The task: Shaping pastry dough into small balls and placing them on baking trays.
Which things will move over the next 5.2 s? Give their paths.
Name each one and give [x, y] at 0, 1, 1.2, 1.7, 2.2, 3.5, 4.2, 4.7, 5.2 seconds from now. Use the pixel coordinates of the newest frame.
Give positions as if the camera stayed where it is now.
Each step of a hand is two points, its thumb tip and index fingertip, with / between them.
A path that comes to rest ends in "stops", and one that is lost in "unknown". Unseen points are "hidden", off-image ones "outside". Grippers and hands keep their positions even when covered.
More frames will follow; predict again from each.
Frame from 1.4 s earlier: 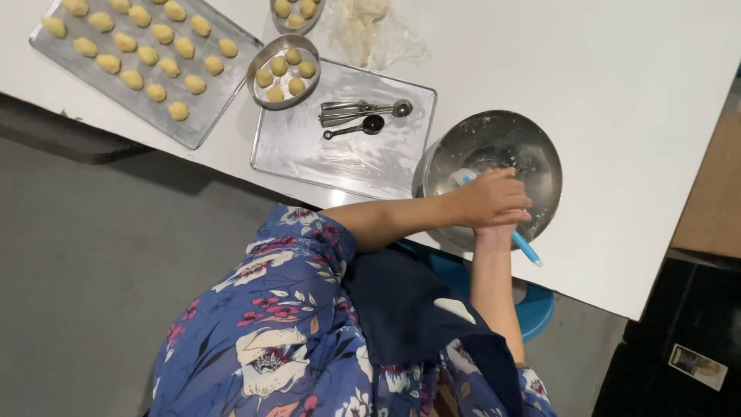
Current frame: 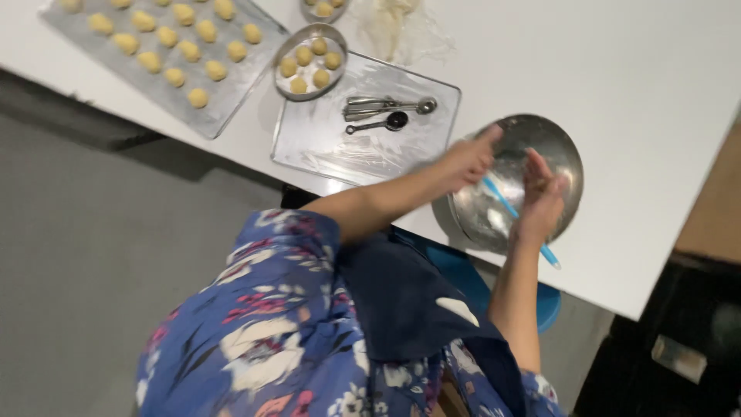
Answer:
small yellow dough ball: hidden hidden [374, 149] [297, 152] [286, 154] [334, 177] stops
large steel mixing bowl: [516, 183] [516, 183] [516, 183] [516, 183] [516, 183] [516, 183] [516, 183] [516, 183] [576, 260]
metal scoop and black measuring spoon: [388, 114] [388, 114] [388, 114] [388, 114] [388, 114] [388, 114] [420, 155] [494, 161] hidden
left hand: [490, 138]/[492, 136] [398, 129]/[414, 140] [368, 139]/[379, 141] [286, 150]/[295, 144] [281, 153]/[282, 144] [393, 181]/[402, 168] [381, 159]/[385, 147] [462, 186]/[446, 178] [530, 218]/[538, 210]
right hand: [564, 175]/[532, 149] [448, 115]/[435, 135] [376, 140]/[370, 132] [314, 164]/[301, 146] [285, 152]/[287, 142] [504, 253]/[510, 243] [595, 299]/[607, 289] [582, 295]/[593, 287] [558, 259]/[562, 249]

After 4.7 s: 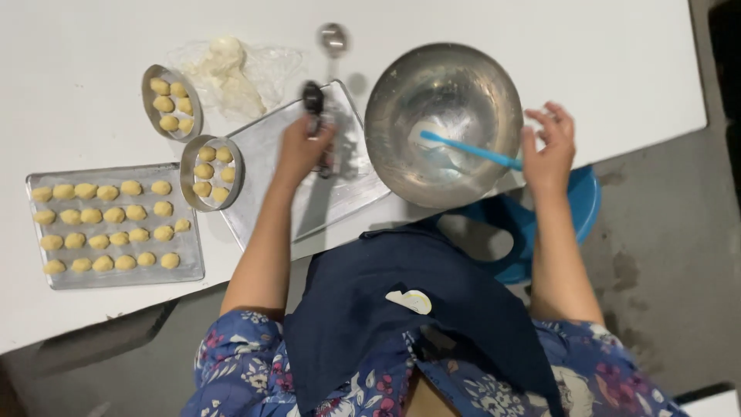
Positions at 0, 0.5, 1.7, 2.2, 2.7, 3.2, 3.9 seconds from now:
large steel mixing bowl: [445, 125] [414, 123] [500, 80] [518, 83] [533, 86] [523, 95] [480, 105]
metal scoop and black measuring spoon: [323, 98] hidden [484, 105] stops
left hand: [341, 135]/[329, 139] [430, 104]/[432, 92] [302, 162]/[303, 152] [308, 163]/[308, 152] [306, 165]/[308, 155] [328, 164]/[332, 154] [342, 168]/[348, 160]
right hand: [525, 130]/[526, 114] [484, 116]/[483, 103] [521, 126]/[521, 113] unknown

